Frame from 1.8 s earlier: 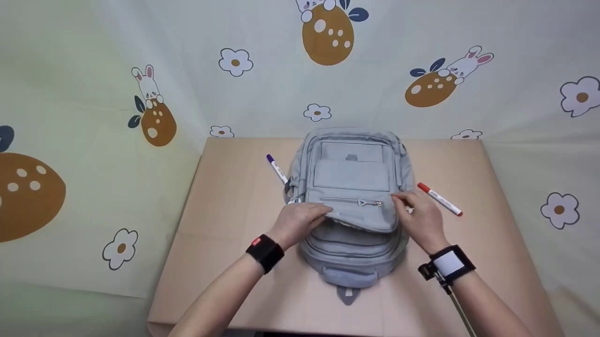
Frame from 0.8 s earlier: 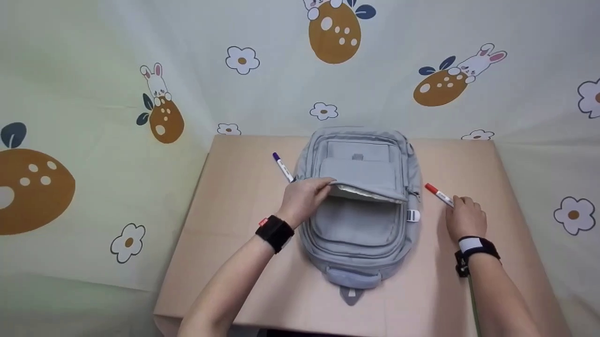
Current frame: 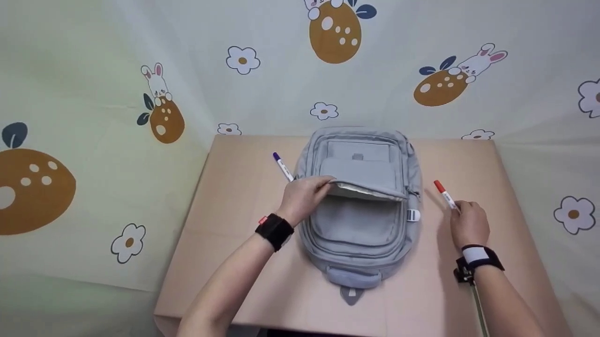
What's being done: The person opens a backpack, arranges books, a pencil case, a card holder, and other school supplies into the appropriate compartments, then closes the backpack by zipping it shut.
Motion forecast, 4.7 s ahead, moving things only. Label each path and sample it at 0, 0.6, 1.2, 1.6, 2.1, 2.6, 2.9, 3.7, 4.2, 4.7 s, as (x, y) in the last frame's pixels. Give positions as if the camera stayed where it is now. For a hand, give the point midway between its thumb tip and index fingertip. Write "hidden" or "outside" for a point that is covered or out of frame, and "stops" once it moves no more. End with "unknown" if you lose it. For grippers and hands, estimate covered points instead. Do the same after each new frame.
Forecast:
white marker with red cap: (448, 199) (375, 232) (355, 233) stops
white marker with purple cap: (283, 168) (283, 168) (283, 168) (283, 168) (283, 168) (283, 168) (282, 167) (274, 170) (266, 171) (273, 175)
left hand: (329, 185) (330, 184) (329, 187) (329, 188) (329, 191) (298, 175) (282, 182) (274, 189) (263, 190) (260, 191)
right hand: (451, 210) (381, 233) (359, 237) (369, 222) (379, 199) (379, 199) (377, 202) stops

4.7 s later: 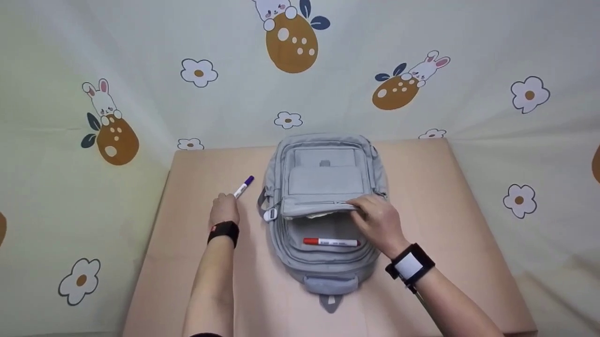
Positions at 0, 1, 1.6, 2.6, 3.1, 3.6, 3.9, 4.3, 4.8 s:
white marker with purple cap: (241, 189) hidden (336, 234) (330, 239) hidden hidden hidden hidden hidden
right hand: (347, 209) (346, 198) (347, 201) (341, 220) (332, 253) (330, 258) (325, 255) (297, 226) (285, 220)

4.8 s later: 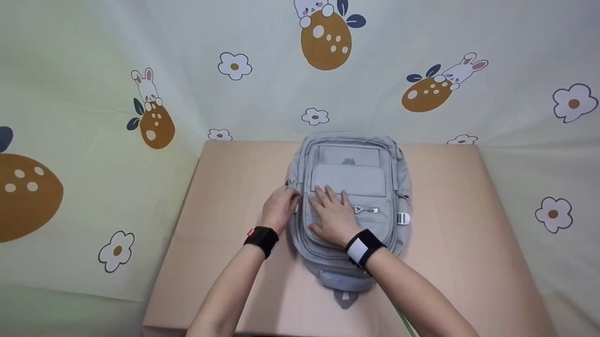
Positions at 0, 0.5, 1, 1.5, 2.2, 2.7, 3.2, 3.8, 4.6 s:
left hand: (295, 199) (295, 208) (294, 218) (294, 218) (295, 227) (308, 246) (309, 248) (310, 250) (339, 255)
right hand: (306, 214) (306, 214) (307, 214) (325, 230) unknown

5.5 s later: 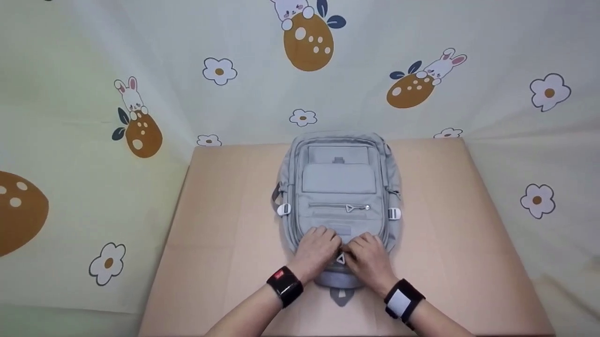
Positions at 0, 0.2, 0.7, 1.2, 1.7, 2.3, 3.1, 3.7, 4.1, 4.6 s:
left hand: (331, 248) (330, 246) (328, 245) (347, 245) (360, 243) (361, 242) (371, 240) (376, 229) stops
right hand: (341, 253) (344, 252) (372, 248) (371, 247) (375, 249) (378, 247) (388, 226) (388, 225) (388, 214) (384, 196)

